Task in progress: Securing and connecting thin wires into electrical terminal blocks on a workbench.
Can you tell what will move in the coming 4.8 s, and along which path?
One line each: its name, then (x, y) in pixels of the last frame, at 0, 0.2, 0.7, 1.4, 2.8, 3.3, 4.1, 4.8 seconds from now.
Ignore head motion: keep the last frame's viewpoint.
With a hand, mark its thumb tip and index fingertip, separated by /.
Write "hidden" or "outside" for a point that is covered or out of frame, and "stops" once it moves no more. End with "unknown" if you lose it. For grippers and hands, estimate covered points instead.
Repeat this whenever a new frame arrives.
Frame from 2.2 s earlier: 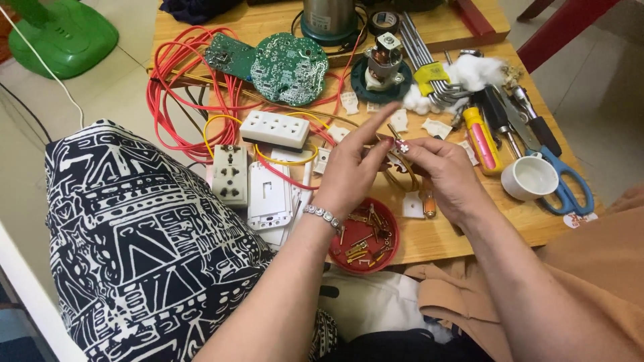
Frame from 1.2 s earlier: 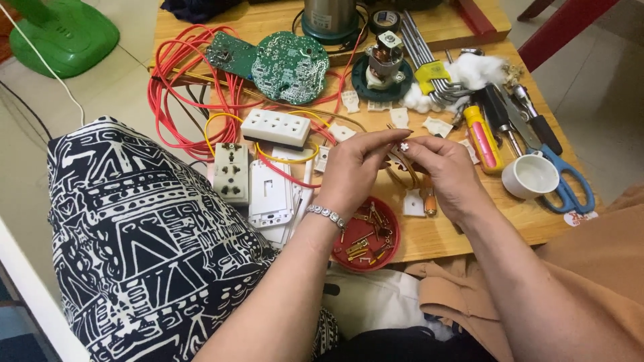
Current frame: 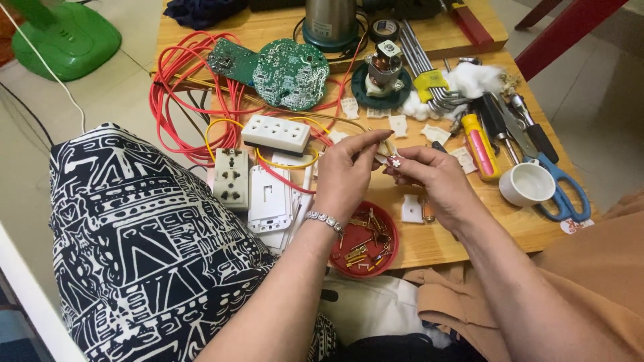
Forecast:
left hand: (374, 146)/(387, 133) (374, 147)/(390, 134) (374, 147)/(388, 136) (372, 140)/(385, 126) (374, 138)/(374, 142) (378, 139)/(374, 138) (380, 136)/(374, 139) (387, 142)/(376, 135)

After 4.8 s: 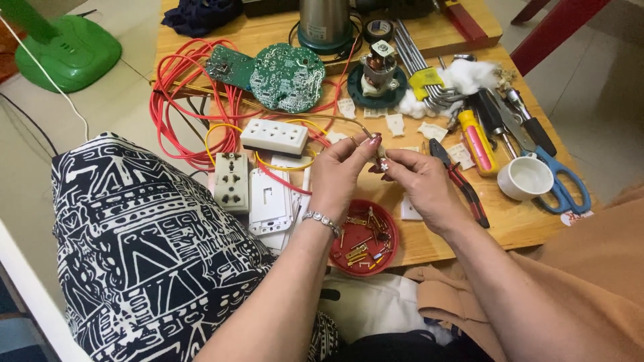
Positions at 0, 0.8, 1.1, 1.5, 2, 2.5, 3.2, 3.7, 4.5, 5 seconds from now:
white plug body with metal prongs: (378, 154) (377, 157) (378, 156) (378, 155) (377, 157) (380, 157) (380, 157) (353, 148) (339, 142) (342, 140)
red round dish of brass parts: (363, 239) (363, 239) (363, 239) (363, 239) (363, 239) (363, 239) (363, 239) (363, 239) (380, 221) (385, 200)
left hand: (381, 142)/(371, 135) (379, 144)/(371, 137) (378, 143)/(368, 139) (380, 141)/(369, 139) (383, 143)/(371, 140) (385, 146)/(376, 142) (378, 145)/(370, 143) (358, 140)/(350, 140) (343, 134)/(336, 136) (345, 131)/(337, 133)
right hand: (383, 163)/(377, 155) (383, 165)/(376, 159) (385, 164)/(376, 163) (384, 164)/(377, 168) (380, 163)/(376, 170) (380, 163)/(378, 171) (380, 165)/(380, 164) (391, 157)/(394, 146) (400, 202)/(401, 192) (412, 175)/(418, 170)

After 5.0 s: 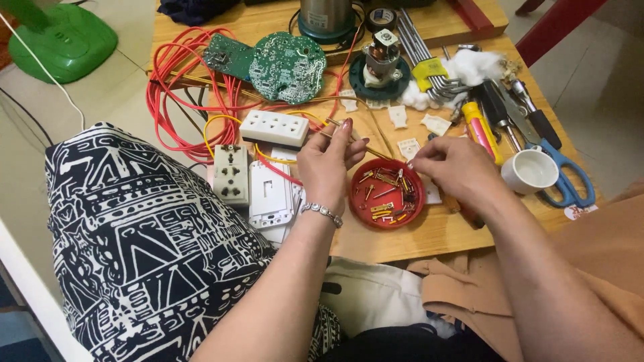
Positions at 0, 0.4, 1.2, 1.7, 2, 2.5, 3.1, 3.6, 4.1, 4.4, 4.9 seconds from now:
white plug body with metal prongs: (343, 134) (344, 135) (346, 135) (347, 136) (347, 135) (349, 135) (350, 135) (358, 136) (360, 137) (364, 139) (370, 141)
left hand: (346, 124)/(338, 126) (348, 127)/(339, 129) (350, 126)/(345, 129) (353, 127)/(346, 130) (353, 126)/(346, 129) (355, 128)/(348, 130) (357, 128)/(347, 131) (365, 130)/(357, 132) (369, 133)/(361, 134) (374, 133)/(362, 134) (381, 134)/(367, 135)
right hand: (414, 169)/(420, 164) (394, 209)/(389, 200) (409, 188)/(405, 185) (393, 211)/(388, 208) (396, 198)/(393, 196) (393, 199)/(391, 196) (394, 188)/(382, 177) (396, 154)/(396, 144) (398, 150)/(397, 139) (395, 149)/(394, 139) (389, 157)/(386, 148)

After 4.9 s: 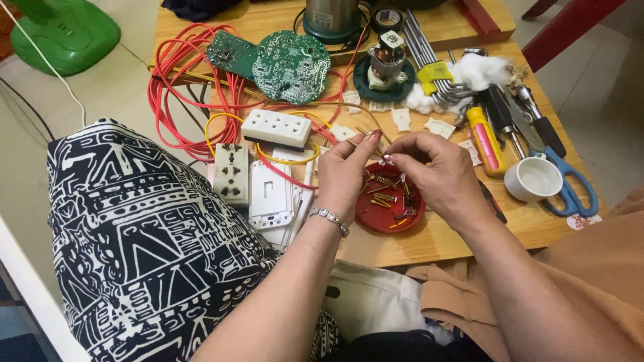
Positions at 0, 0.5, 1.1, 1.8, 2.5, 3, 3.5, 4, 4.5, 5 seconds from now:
white plug body with metal prongs: (374, 145) (379, 147) (383, 147) (383, 150) (384, 151) (390, 152) (388, 150) (387, 148) (377, 139) (374, 141)
left hand: (385, 138)/(371, 139) (386, 138)/(374, 139) (390, 139)/(377, 143) (388, 138)/(379, 142) (385, 138)/(372, 142) (393, 141)/(381, 141) (392, 135)/(380, 136) (394, 137)/(381, 135) (397, 142)/(384, 127) (389, 144)/(382, 132)

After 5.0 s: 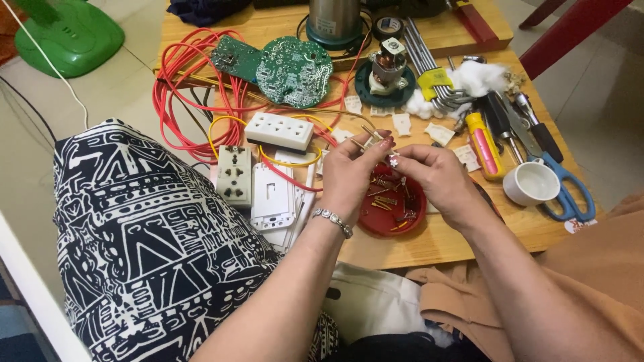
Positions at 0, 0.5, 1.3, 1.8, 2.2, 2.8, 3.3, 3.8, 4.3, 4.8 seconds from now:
white plug body with metal prongs: (376, 143) (376, 147) (386, 148) (390, 149) (389, 149) (392, 143) (393, 140) (404, 144) (365, 142) (361, 132)
left hand: (392, 146)/(385, 134) (394, 147)/(378, 143) (384, 125)/(382, 136) (391, 128)/(394, 133) (388, 124)/(388, 129) (364, 112)/(385, 122) (387, 141)/(381, 131) (396, 144)/(391, 136) (352, 133)/(348, 132) (352, 131)/(355, 125)
right hand: (394, 163)/(388, 162) (393, 168)/(386, 171) (394, 160)/(392, 161) (395, 156)/(392, 158) (386, 166)/(387, 161) (397, 149)/(393, 157) (399, 143)/(394, 149) (407, 134)/(406, 136) (436, 127)/(431, 124) (415, 172)/(424, 160)

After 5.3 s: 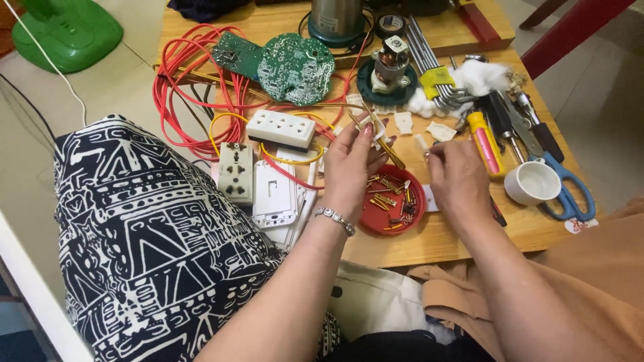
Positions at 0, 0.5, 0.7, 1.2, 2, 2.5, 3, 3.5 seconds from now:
white plug body with metal prongs: (370, 129) (368, 127) (365, 129) (376, 129) (395, 123) (398, 122) (401, 123) (401, 126)
white plastic plug cover: (423, 145) (449, 142) (461, 141) (447, 114) (407, 133) (407, 132) (409, 129) (405, 126)
left hand: (364, 130)/(364, 120) (364, 130)/(360, 124) (361, 130)/(358, 124) (373, 131)/(367, 121) (386, 136)/(381, 113) (387, 137)/(386, 119) (404, 140)/(396, 124) (403, 139)/(411, 133)
right hand: (430, 160)/(432, 153) (441, 153)/(448, 147) (447, 149)/(458, 131) (449, 121)/(459, 99) (416, 139)/(419, 118) stops

